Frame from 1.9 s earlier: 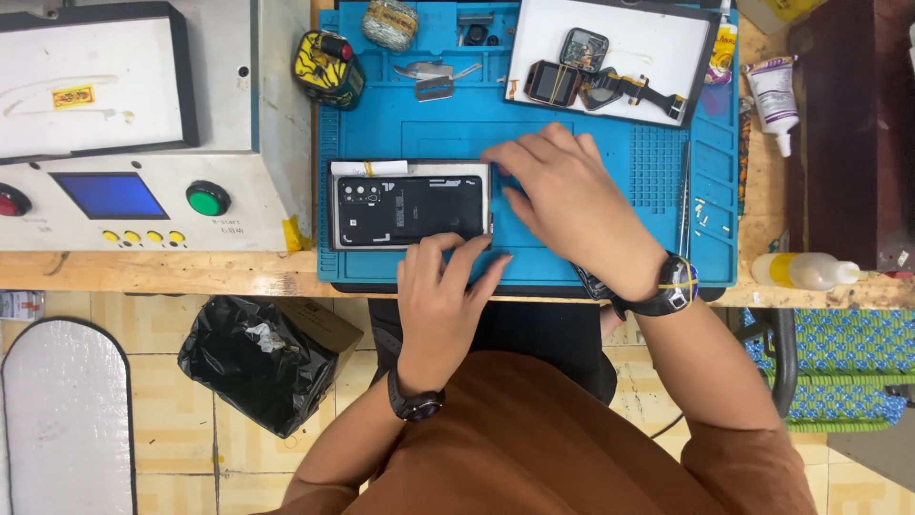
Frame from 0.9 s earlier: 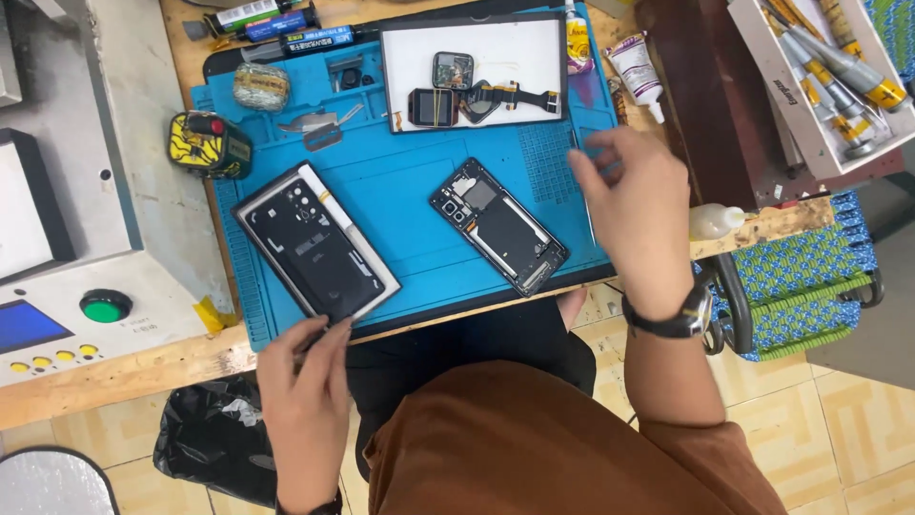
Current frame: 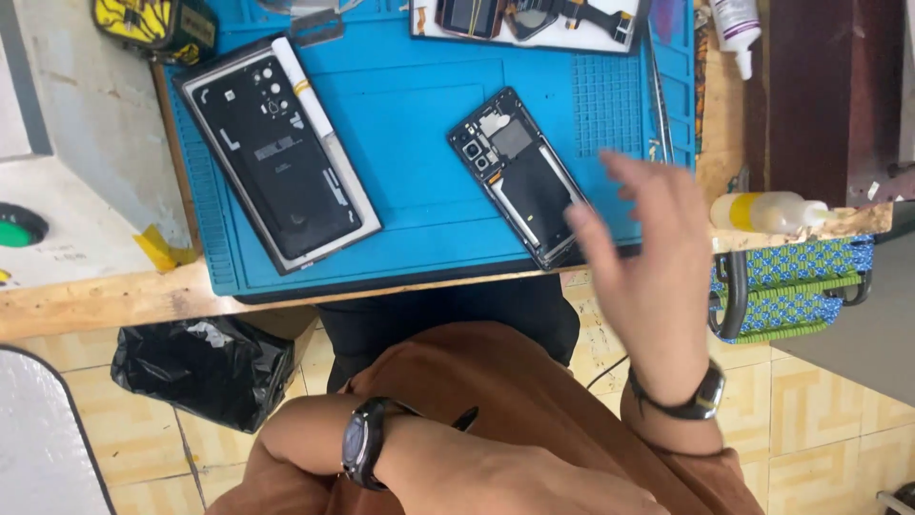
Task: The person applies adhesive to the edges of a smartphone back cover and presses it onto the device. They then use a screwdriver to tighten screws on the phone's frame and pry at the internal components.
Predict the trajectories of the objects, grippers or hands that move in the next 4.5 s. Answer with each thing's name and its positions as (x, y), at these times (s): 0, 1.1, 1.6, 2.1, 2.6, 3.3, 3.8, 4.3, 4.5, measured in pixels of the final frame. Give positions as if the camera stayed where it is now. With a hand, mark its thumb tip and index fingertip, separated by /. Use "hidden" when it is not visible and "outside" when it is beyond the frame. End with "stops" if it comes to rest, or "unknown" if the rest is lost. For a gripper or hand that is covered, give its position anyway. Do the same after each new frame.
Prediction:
opened smartphone with exposed internals: (522, 177) (487, 175) (471, 175) (456, 176) (460, 168) stops
left hand: outside (472, 275)/(451, 202) (470, 263)/(413, 172) (473, 265)/(415, 170) (478, 263)/(420, 185) (472, 257)/(416, 186) stops
right hand: (581, 202)/(608, 150) (452, 238)/(497, 176) (497, 215)/(514, 167) (793, 108)/(812, 66) (475, 95)/(473, 90) (464, 89)/(460, 85) (462, 84)/(461, 85) (462, 84)/(463, 82) (460, 77)/(460, 79)

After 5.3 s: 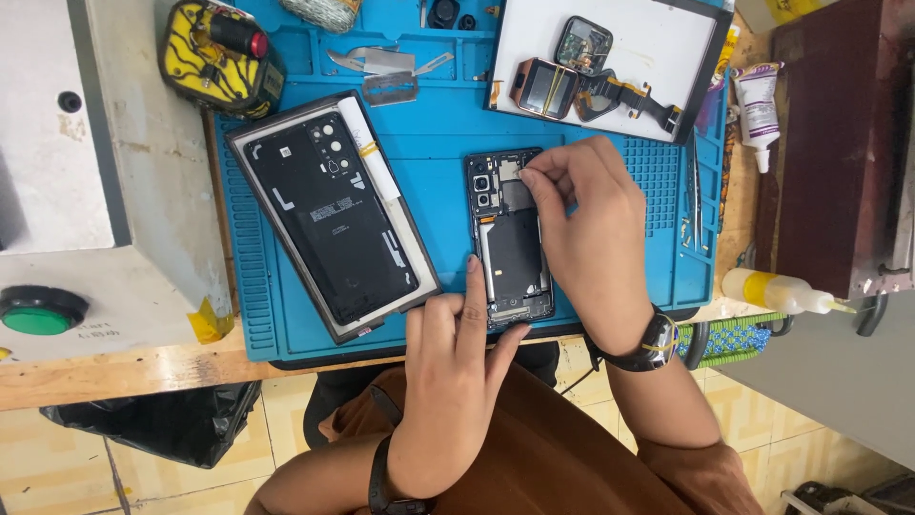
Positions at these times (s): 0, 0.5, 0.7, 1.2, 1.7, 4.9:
left hand: (526, 331)/(480, 263) (525, 328)/(479, 263) (523, 329)/(479, 263) (523, 327)/(480, 265) (526, 330)/(481, 268) (606, 410)/(509, 352)
right hand: (533, 171)/(534, 175) (533, 171)/(535, 182) (542, 169)/(543, 173) (530, 168)/(534, 178) (543, 170)/(549, 174) (812, 212)/(821, 222)

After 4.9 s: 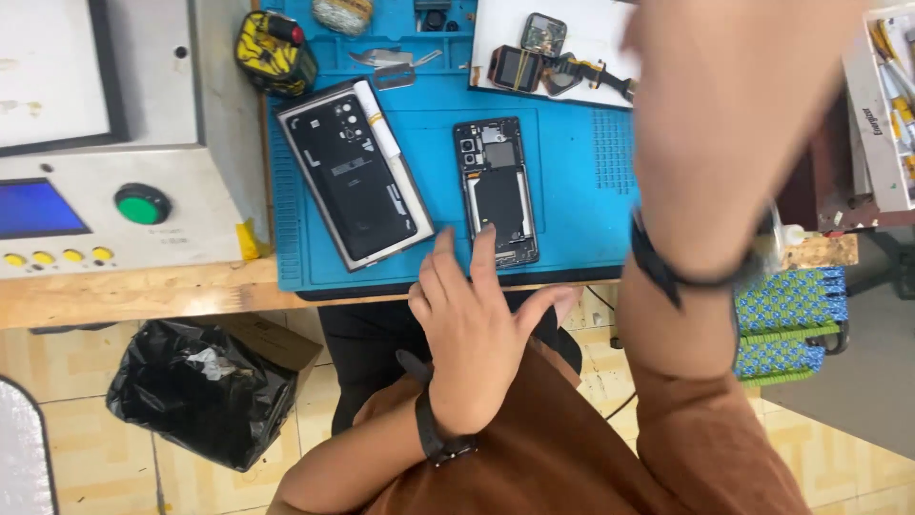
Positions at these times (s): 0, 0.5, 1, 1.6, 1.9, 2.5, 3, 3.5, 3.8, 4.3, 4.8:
opened smartphone with exposed internals: (496, 193) (500, 202) (506, 203) (508, 220) (509, 227) (508, 223) (509, 232) (510, 219) stops
black electric screwdriver tool with thin metal shaft: hidden (635, 244) (599, 190) (603, 184) (602, 180) (599, 180) (599, 183) (599, 188) (598, 189) (595, 195) (594, 195)
left hand: (577, 291)/(484, 230) (530, 249)/(495, 194) (517, 250)/(496, 175) (518, 257)/(508, 188) (518, 262)/(511, 204) (517, 254)/(513, 197) (510, 254)/(497, 204) (514, 249)/(513, 194) (515, 251)/(517, 196) (514, 252)/(513, 194) (500, 226)/(494, 187)
right hand: (670, 37)/(668, 34) (619, 251)/(604, 208) (576, 202)/(559, 142) (584, 200)/(573, 142) (582, 197)/(571, 137) (579, 197)/(568, 137) (577, 202)/(566, 139) (578, 205)/(565, 146) (576, 207)/(564, 145) (573, 213)/(556, 152) (572, 209)/(556, 149)

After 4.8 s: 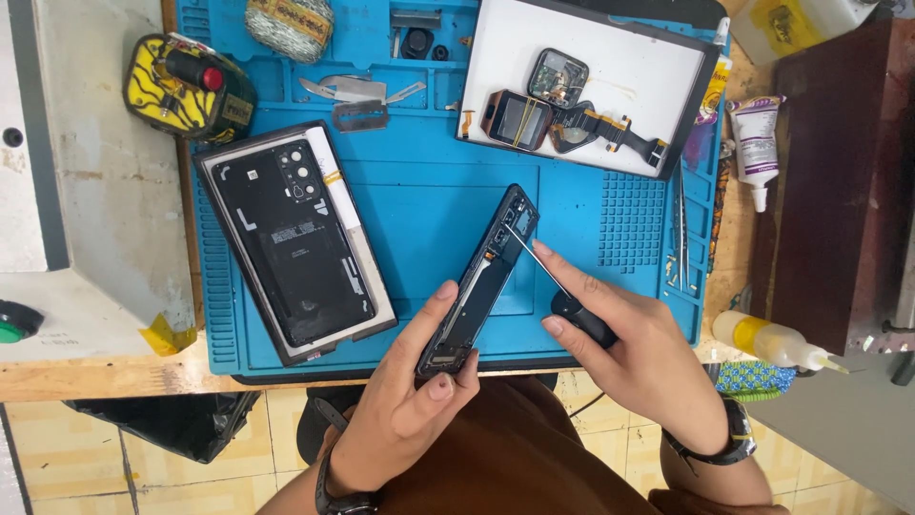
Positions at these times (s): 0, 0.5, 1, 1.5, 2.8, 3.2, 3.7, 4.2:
black electric screwdriver tool with thin metal shaft: (579, 316) (577, 319) (575, 319) (567, 325) (554, 338) (559, 354) (564, 367) (561, 374)
left hand: (458, 369)/(461, 292) (474, 378)/(452, 296) (470, 377)/(454, 293) (454, 361)/(453, 281) (475, 366)/(467, 353) (470, 381)/(458, 299) (476, 376)/(481, 372) (473, 379)/(459, 315)
right hand: (551, 325)/(541, 249) (546, 331)/(532, 253) (546, 330)/(531, 252) (538, 337)/(520, 262) (529, 357)/(508, 285) (536, 373)/(514, 299) (536, 384)/(519, 312) (537, 389)/(515, 322)

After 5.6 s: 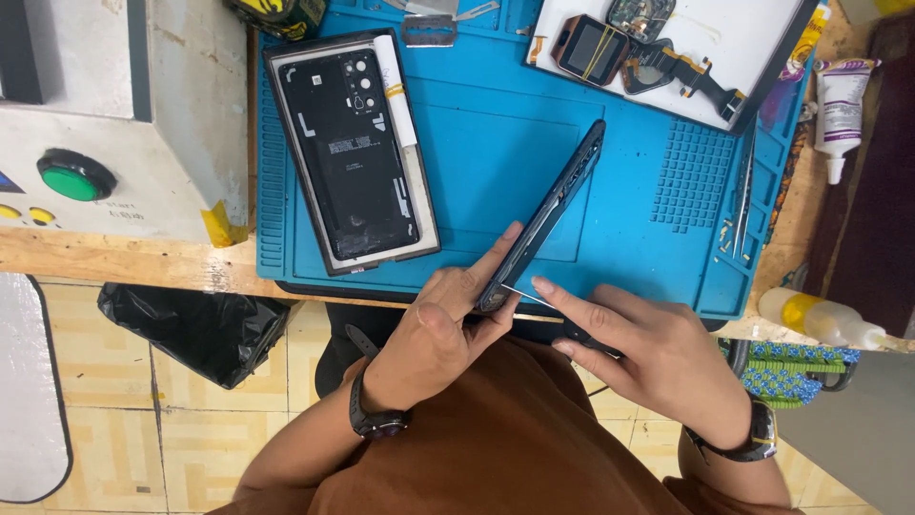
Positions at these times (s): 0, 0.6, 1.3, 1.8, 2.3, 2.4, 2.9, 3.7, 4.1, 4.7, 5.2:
opened smartphone with exposed internals: (539, 219) (541, 217) (539, 214) (541, 220) (551, 228) (551, 229) (554, 229) (552, 227) (535, 217) (531, 204) (531, 204)
black electric screwdriver tool with thin metal shaft: (586, 336) (583, 342) (578, 342) (589, 332) (627, 308) (629, 309) (622, 325) (605, 347) (621, 341) (606, 431) (516, 437)
left hand: (496, 305)/(512, 238) (516, 301)/(436, 305) (514, 300)/(442, 301) (482, 300)/(519, 237) (503, 313)/(525, 251) (511, 315)/(524, 253) (513, 315)/(526, 252) (518, 301)/(525, 257) (553, 315)/(489, 245) (518, 420)/(537, 409) (403, 415)/(414, 420)
right hand: (561, 348)/(544, 285) (557, 353)/(538, 295) (553, 353)/(532, 299) (562, 343)/(549, 276) (597, 319)/(595, 244) (597, 323)/(598, 244) (594, 338)/(589, 264) (578, 358)/(565, 285) (588, 355)/(584, 274) (581, 451)/(547, 389) (499, 463)/(450, 412)

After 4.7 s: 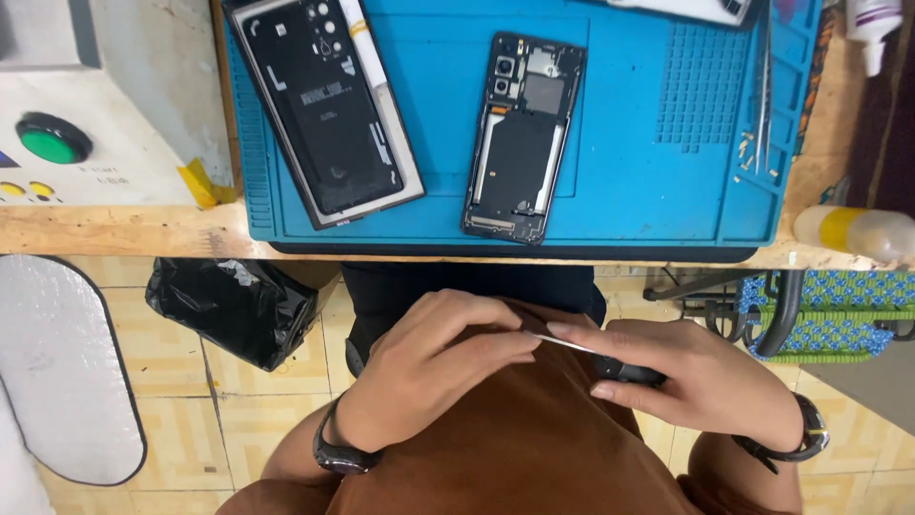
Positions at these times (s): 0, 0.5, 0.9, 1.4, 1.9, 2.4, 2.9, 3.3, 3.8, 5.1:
black electric screwdriver tool with thin metal shaft: (623, 369) (525, 378) (582, 301) (587, 283) (585, 280) (591, 279) (606, 277) (603, 275) (622, 278) (640, 283)
left hand: (518, 353)/(535, 337) (405, 360)/(418, 366) (78, 395)/(121, 367) (240, 326)/(212, 346) (423, 311)/(396, 313) (471, 262)/(442, 281) (481, 252)/(442, 254) (479, 250)/(435, 244) (488, 252)/(439, 244) (493, 251)/(439, 236)
right hand: (599, 392)/(557, 331) (507, 405)/(457, 359) (572, 334)/(537, 261) (576, 314)/(541, 250) (572, 309)/(534, 244) (579, 314)/(537, 246) (587, 313)/(548, 249) (578, 308)/(541, 246) (606, 314)/(570, 254) (621, 306)/(587, 254)

